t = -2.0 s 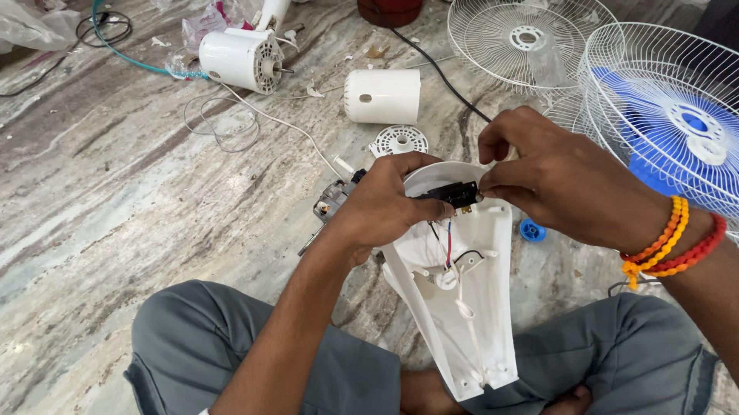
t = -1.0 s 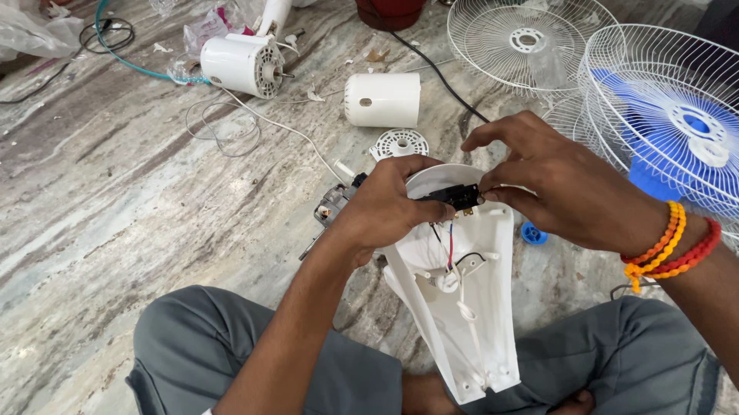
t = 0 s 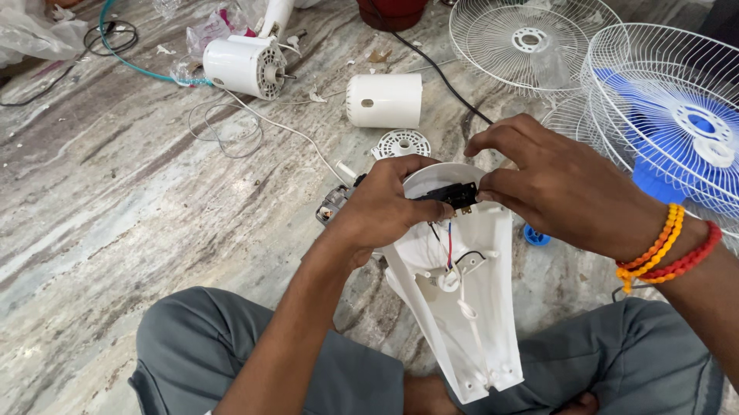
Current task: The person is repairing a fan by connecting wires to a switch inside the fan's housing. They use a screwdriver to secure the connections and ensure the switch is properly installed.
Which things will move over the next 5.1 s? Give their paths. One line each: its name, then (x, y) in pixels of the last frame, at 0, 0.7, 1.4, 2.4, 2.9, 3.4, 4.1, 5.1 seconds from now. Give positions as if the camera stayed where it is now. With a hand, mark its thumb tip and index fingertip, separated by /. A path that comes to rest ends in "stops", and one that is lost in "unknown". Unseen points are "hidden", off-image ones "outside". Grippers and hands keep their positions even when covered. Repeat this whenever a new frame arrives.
white plastic fan housing with black switch: (456, 277) (454, 277) (452, 273) (446, 267) (446, 270) (443, 271) stops
yellow screwdriver: hidden hidden hidden (574, 78) (503, 123) (497, 130) (492, 134) (467, 134)
small metal screw: (478, 194) (476, 190) (475, 186) (453, 179) (454, 179) (448, 181) (442, 181) (434, 179)
left hand: (451, 216)/(449, 180) (449, 217)/(448, 181) (440, 213)/(442, 176) (426, 204)/(421, 175) (430, 206)/(424, 177) (429, 207)/(423, 177) (426, 205)/(421, 175) (423, 204)/(418, 175)
right hand: (488, 202)/(496, 190) (493, 201)/(491, 189) (512, 180)/(506, 177) (547, 114)/(653, 4) (489, 152)/(544, 58) (481, 155)/(531, 67) (496, 130)/(515, 85) (478, 112)/(481, 78)

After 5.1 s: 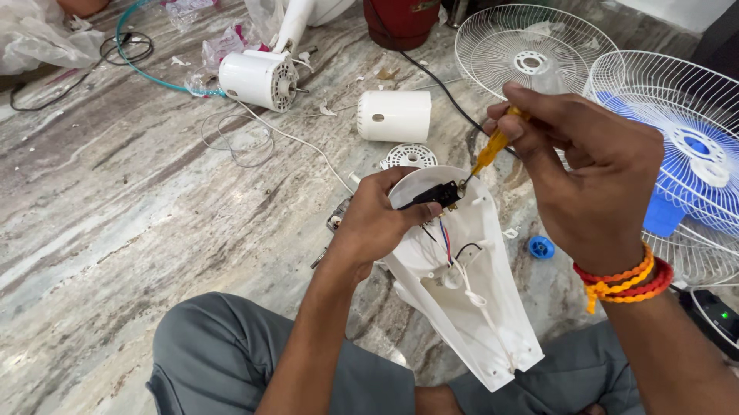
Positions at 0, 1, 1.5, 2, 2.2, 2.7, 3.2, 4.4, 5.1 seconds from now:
white plastic fan housing with black switch: (455, 274) (452, 270) (450, 271) (450, 268) (449, 266) stops
yellow screwdriver: (495, 143) (489, 146) (480, 146) (483, 149) (481, 148) (489, 147) (481, 143) stops
small metal screw: (462, 186) (454, 183) (453, 182) (454, 180) (452, 181) (452, 180) (450, 179) (453, 181) (445, 178)
left hand: (439, 211)/(432, 183) (433, 208)/(427, 181) (432, 208)/(425, 181) (434, 207)/(426, 181) (432, 209)/(423, 180) (430, 206)/(421, 177) (429, 204)/(420, 175) (429, 206)/(423, 181) (424, 204)/(413, 175)
right hand: (508, 122)/(511, 90) (501, 138)/(506, 93) (494, 131)/(484, 100) (486, 128)/(498, 110) (494, 136)/(496, 100) (496, 120)/(521, 108) (488, 131)/(484, 90) (481, 126)/(504, 96) (479, 130)/(494, 96)

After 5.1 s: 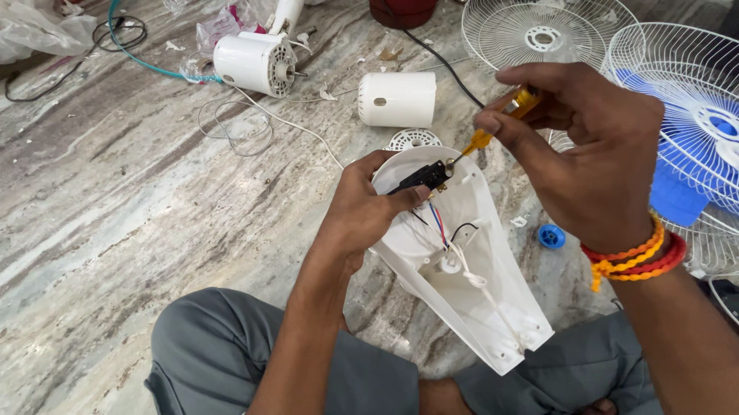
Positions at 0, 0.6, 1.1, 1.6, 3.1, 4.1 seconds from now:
white plastic fan housing with black switch: (450, 256) (453, 261) (453, 262) (454, 261) (449, 253) (438, 245)
yellow screwdriver: (492, 127) (488, 129) (490, 132) (494, 132) (503, 242) (503, 242)
small metal screw: (449, 167) (455, 170) (458, 171) (458, 173) (464, 170) (451, 166)
left hand: (428, 194)/(418, 163) (430, 200)/(421, 170) (435, 200)/(427, 169) (435, 199)/(426, 171) (403, 180)/(422, 149) (385, 168)/(407, 148)
right hand: (487, 115)/(504, 76) (487, 113)/(496, 73) (490, 113)/(505, 85) (486, 108)/(517, 94) (511, 222)/(513, 216) (630, 258)/(617, 247)

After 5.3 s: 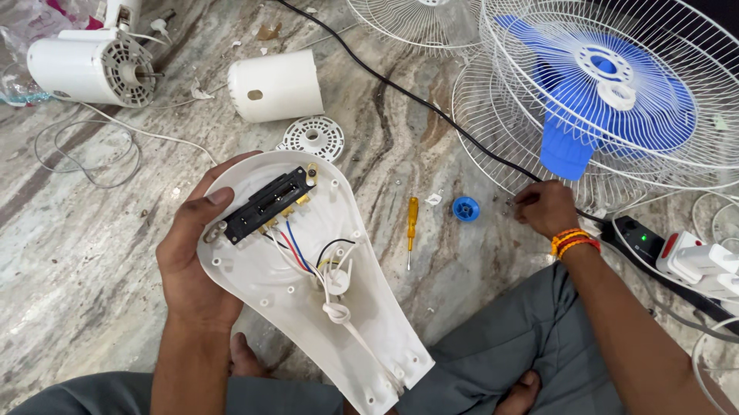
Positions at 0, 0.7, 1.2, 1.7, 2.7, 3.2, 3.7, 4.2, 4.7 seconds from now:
white plastic fan housing with black switch: (313, 272) (308, 269) (308, 270) (313, 255) (336, 309) (338, 315) (341, 313) (330, 324) (336, 315)
small metal screw: hidden (496, 205) (497, 205) (488, 205) (221, 249) (227, 244) (228, 241) (227, 250) (226, 238)
left hand: (219, 197)/(257, 160) (219, 194)/(248, 158) (214, 196)/(250, 158) (209, 179)/(247, 157) (207, 183)/(267, 177) (213, 187)/(272, 186) (221, 183)/(282, 191) (226, 192)/(271, 196) (214, 185)/(275, 183)
right hand: (519, 210)/(515, 204) (512, 211)/(508, 210) (504, 212)/(504, 205) (493, 201)/(491, 196) (236, 255)/(226, 241) (242, 250)/(236, 238) (242, 247)/(231, 237) (241, 259)/(235, 236) (240, 249)/(247, 235)

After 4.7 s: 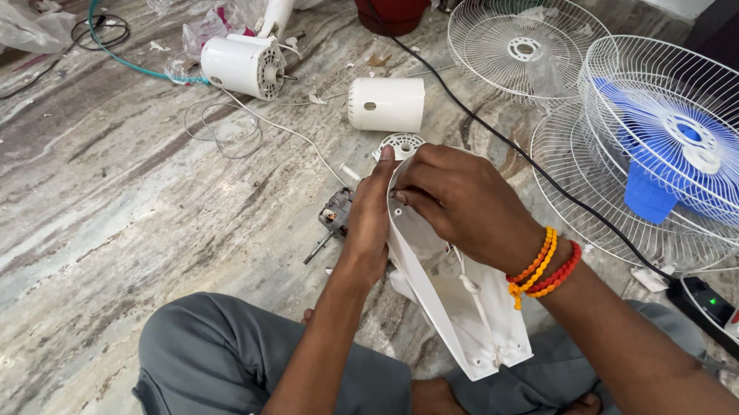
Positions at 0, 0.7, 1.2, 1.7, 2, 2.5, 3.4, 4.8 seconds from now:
white plastic fan housing with black switch: (450, 279) (449, 280) (451, 276) (449, 273) (453, 273) (452, 274) (453, 277) (446, 246)
small metal screw: (394, 191) (392, 192) (394, 191) (390, 192) (391, 190) (393, 189) (397, 189) (397, 172)
left hand: (383, 155)/(419, 166) (377, 154)/(415, 165) (378, 153)/(412, 168) (372, 155)/(404, 160) (377, 153)/(410, 172) (376, 152)/(410, 165) (386, 152)/(418, 183) (378, 160)/(407, 157)
right hand: (403, 201)/(410, 192) (399, 202)/(404, 192) (401, 200)/(404, 189) (397, 197)/(404, 189) (397, 195)/(404, 188) (404, 198)/(405, 187) (404, 196)/(408, 186) (497, 226)/(506, 225)

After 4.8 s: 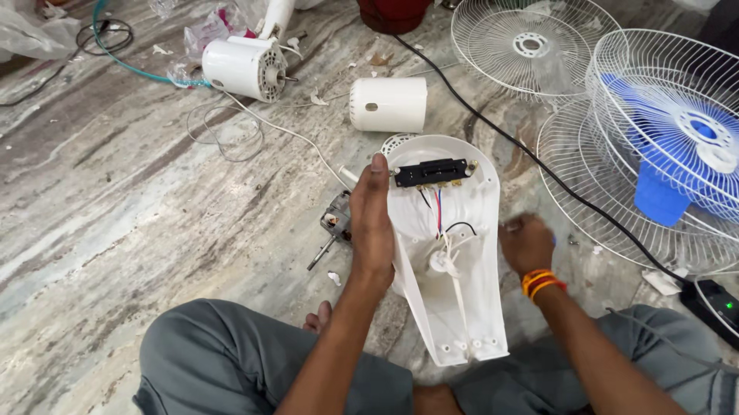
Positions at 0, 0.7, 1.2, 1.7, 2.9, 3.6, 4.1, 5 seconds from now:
yellow screwdriver: hidden (524, 181) (527, 78) (450, 109) (431, 120) (407, 125) (405, 126) (403, 135)
left hand: (374, 161)/(405, 157) (377, 162)/(407, 158) (384, 162)/(414, 166) (381, 162)/(409, 156) (379, 161)/(411, 153) (375, 163)/(393, 155) (375, 163)/(399, 154) (374, 166)/(389, 154)
right hand: (499, 225)/(509, 224) (515, 196)/(550, 156) (519, 87)/(592, 5) (435, 129)/(473, 59) (419, 134)/(440, 66) (410, 118)/(411, 79) (421, 103)/(411, 70) (406, 101)/(405, 87)

